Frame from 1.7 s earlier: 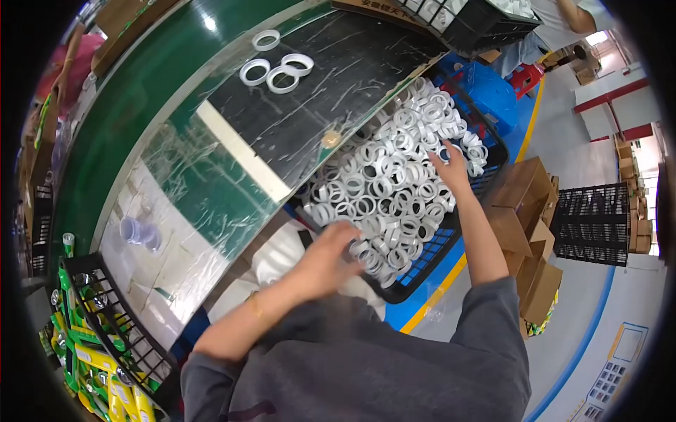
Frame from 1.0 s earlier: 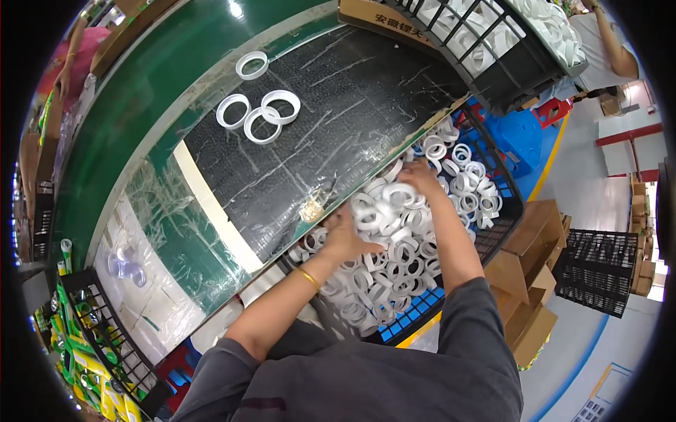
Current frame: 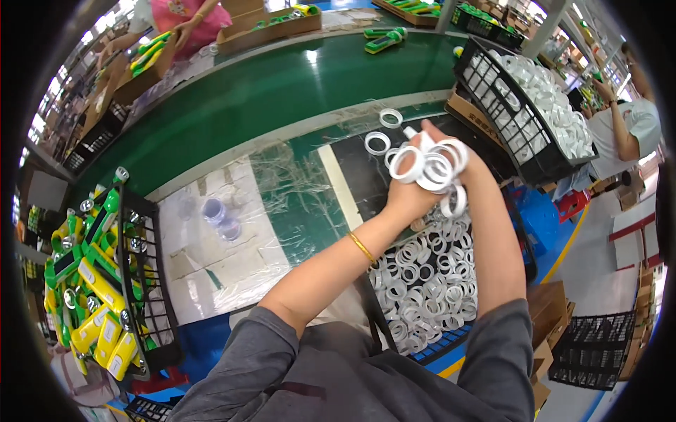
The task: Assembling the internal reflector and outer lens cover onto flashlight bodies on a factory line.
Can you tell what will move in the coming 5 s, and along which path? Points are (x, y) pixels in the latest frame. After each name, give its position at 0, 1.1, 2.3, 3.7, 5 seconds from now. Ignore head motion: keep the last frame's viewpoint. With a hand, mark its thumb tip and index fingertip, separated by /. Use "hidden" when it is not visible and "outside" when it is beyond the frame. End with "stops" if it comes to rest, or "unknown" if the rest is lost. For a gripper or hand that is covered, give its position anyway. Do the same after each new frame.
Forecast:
bunch of white plastic rings: (435, 169) (373, 158) (380, 155) stops
yellow-green flashlight: (101, 285) (101, 285) (101, 285) (226, 280) (209, 302)
left hand: (455, 183)/(431, 138) (212, 284)/(189, 270) (139, 334)/(125, 318) (239, 293)/(209, 246) (238, 321)/(214, 273)
right hand: (428, 122)/(420, 144) (379, 183)/(391, 153) (223, 219)/(210, 198) (236, 301)/(221, 257) (232, 319)/(214, 300)

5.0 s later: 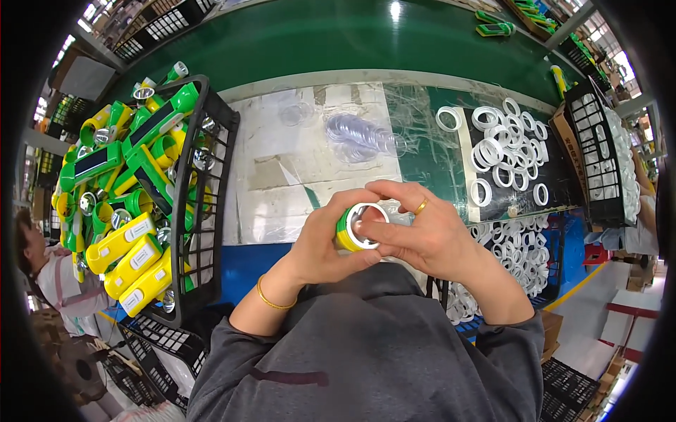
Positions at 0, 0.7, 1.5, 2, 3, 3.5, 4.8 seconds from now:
yellow-green flashlight: (357, 229) (333, 229) (365, 219) (348, 229) (387, 221) (387, 210) (349, 182)
white plastic ring: (481, 192) (481, 192) (481, 192) (481, 192) (481, 192) (481, 193) (383, 176)
clear round lens: (399, 145) (416, 141) (400, 220) (382, 230) (397, 217) (388, 208) hidden
left hand: (380, 258)/(373, 197) (344, 248)/(340, 204) (377, 239)/(360, 186) (370, 250)/(348, 194) (394, 254)/(386, 197) (381, 238)/(372, 186) (404, 196)/(391, 161)
right hand: (376, 255)/(365, 229) (417, 153)/(417, 135) (382, 206)/(383, 197) (365, 219)/(377, 210) (378, 225)/(399, 202) (475, 200)/(493, 180) (368, 194)/(377, 146)

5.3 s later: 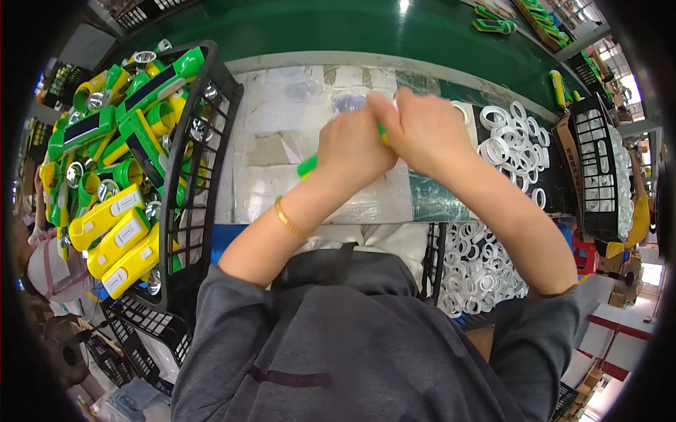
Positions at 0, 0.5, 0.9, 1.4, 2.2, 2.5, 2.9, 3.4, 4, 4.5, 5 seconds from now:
yellow-green flashlight: (359, 142) (363, 180) (349, 152) (380, 97) (369, 56) (348, 65) (422, 28) (411, 26) stops
yellow-green flashlight: (106, 215) (106, 215) (106, 215) (106, 215) (106, 215) (106, 215) (107, 214) (196, 239) (363, 201) (355, 223) (365, 227)
white plastic ring: (393, 114) (373, 100) (346, 83) (386, 66) (366, 8) (338, 22) (410, 7) (403, 3) (403, 3) (403, 3) hidden
clear round lens: hidden hidden hidden (387, 75) (368, 14) (342, 25) hidden hidden hidden hidden hidden
left hand: (392, 141)/(381, 128) (407, 167)/(404, 160) (346, 130)/(378, 122) (397, 120)/(342, 57) (140, 262)/(121, 244) (136, 264)/(116, 245) (107, 241)/(95, 215) (147, 266)/(147, 227) (385, 231)/(377, 166) (380, 258)/(366, 180) (380, 263)/(377, 193)
right hand: (378, 105)/(406, 110) (371, 123)/(384, 117) (430, 122)/(385, 133) (356, 180)/(334, 146) (365, 122)/(340, 91) (358, 119)/(346, 89) (423, 46)/(432, 35) (277, 273)/(234, 179) (419, 155)/(391, 139) (371, 243)/(363, 213) (373, 261)/(370, 225)

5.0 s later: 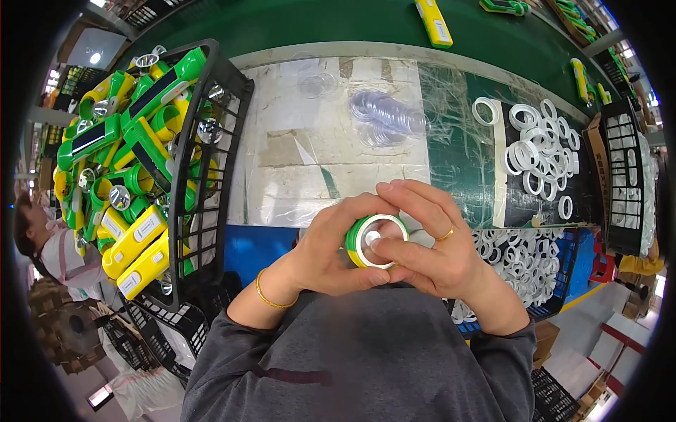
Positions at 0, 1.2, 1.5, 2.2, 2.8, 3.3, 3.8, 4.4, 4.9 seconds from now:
yellow-green flashlight: (375, 243) (376, 217) (389, 222) (394, 227) (375, 215) (359, 223) (354, 243) (376, 168) (386, 150)
white plastic ring: (486, 111) (486, 111) (486, 111) (484, 106) (450, 148) (390, 216) (367, 251) (411, 152) (410, 136)
clear round lens: hidden (446, 167) (393, 222) (378, 232) (377, 215) (371, 222) (395, 184) (419, 143) (411, 132)
left hand: (389, 282)/(389, 208) (390, 244)/(383, 185) (405, 258)/(390, 189) (392, 260)/(390, 198) (390, 249)/(381, 180) (389, 259)/(380, 183) (391, 257)/(398, 226) (403, 175)/(386, 158) (399, 173)/(388, 162)
right hand: (381, 281)/(380, 241) (441, 159)/(431, 139) (404, 219)/(394, 178) (449, 142)/(453, 118) (455, 180)/(441, 159) (412, 250)/(384, 182) (398, 261)/(349, 239) (386, 160)/(413, 95) (388, 126)/(390, 119)

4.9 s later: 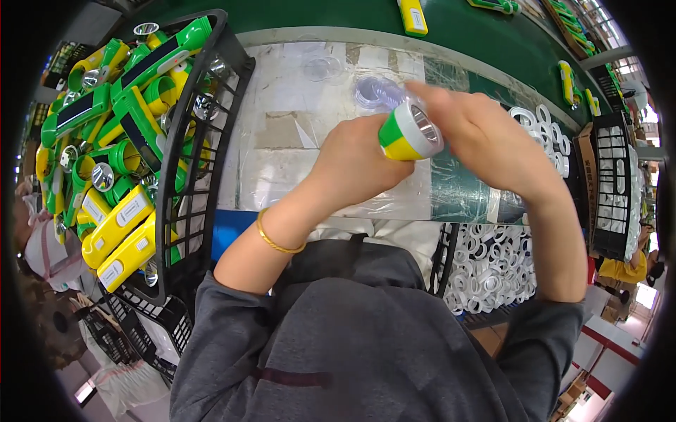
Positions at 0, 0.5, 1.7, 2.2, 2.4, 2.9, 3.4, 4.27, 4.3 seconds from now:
yellow-green flashlight: (399, 137) (400, 136) (410, 264) (434, 165) (419, 221) (448, 198) (417, 150) (412, 124) (413, 126)
white plastic ring: (421, 127) (417, 108) (456, 257) (461, 150) (462, 195) (477, 191) (445, 132) hidden hidden
clear round lens: (425, 122) hidden hidden (464, 143) (469, 182) (490, 185) hidden hidden hidden
left hand: (409, 162)/(398, 150) (415, 160)/(408, 145) (430, 267)/(457, 222) (440, 196)/(447, 171) (432, 264)/(450, 241) (452, 235)/(449, 217) (430, 173)/(420, 161) (425, 156)/(415, 145) (422, 156)/(412, 145)
right hand: (415, 112)/(408, 106) (406, 102)/(410, 98) (414, 271)/(408, 202) (437, 176)/(455, 125) (460, 265)/(436, 158) (455, 211)/(452, 148) (426, 139)/(440, 108) (404, 103)/(420, 98) (404, 101)/(420, 94)

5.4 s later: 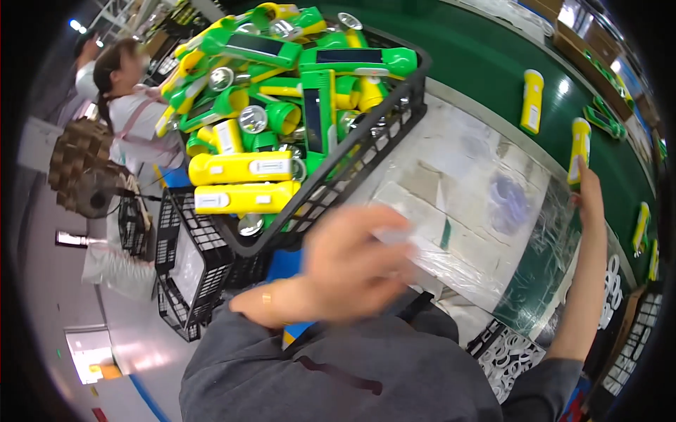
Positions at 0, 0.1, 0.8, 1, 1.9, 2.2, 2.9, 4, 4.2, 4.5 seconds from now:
yellow-green flashlight: (579, 152) (584, 147) (545, 120) stops
yellow-green flashlight: (243, 168) (256, 160) (412, 240) (471, 276) (454, 307) (460, 307) (458, 299) (457, 307) (462, 295) (473, 298)
white plastic ring: (582, 123) (590, 125) (564, 98) (564, 98) (564, 98) (564, 98) (564, 98) (564, 98) (564, 98) hidden
white plastic ring: hidden hidden hidden hidden (573, 313) (573, 313) (573, 313) (573, 313) (581, 307) (553, 294)
clear round lens: hidden hidden hidden hidden (546, 232) (546, 232) (540, 222) (509, 320) (516, 307) (516, 304)
left hand: (398, 258)/(409, 238) (266, 177)/(264, 145) (416, 296)/(440, 297) (481, 283)/(490, 235) (451, 339)/(483, 284) (449, 350)/(490, 287) (458, 325)/(489, 280) (462, 331)/(497, 293) (465, 328)/(495, 280) (474, 322)/(495, 273)
right hand: (578, 158)/(573, 175) (577, 144)/(575, 155) (395, 341)/(428, 253) (434, 327)/(496, 281) (469, 363)/(488, 290) (456, 337)/(466, 313) (528, 222)/(540, 210) (499, 305)/(504, 281) (581, 295)/(592, 291) (540, 312)/(554, 304)

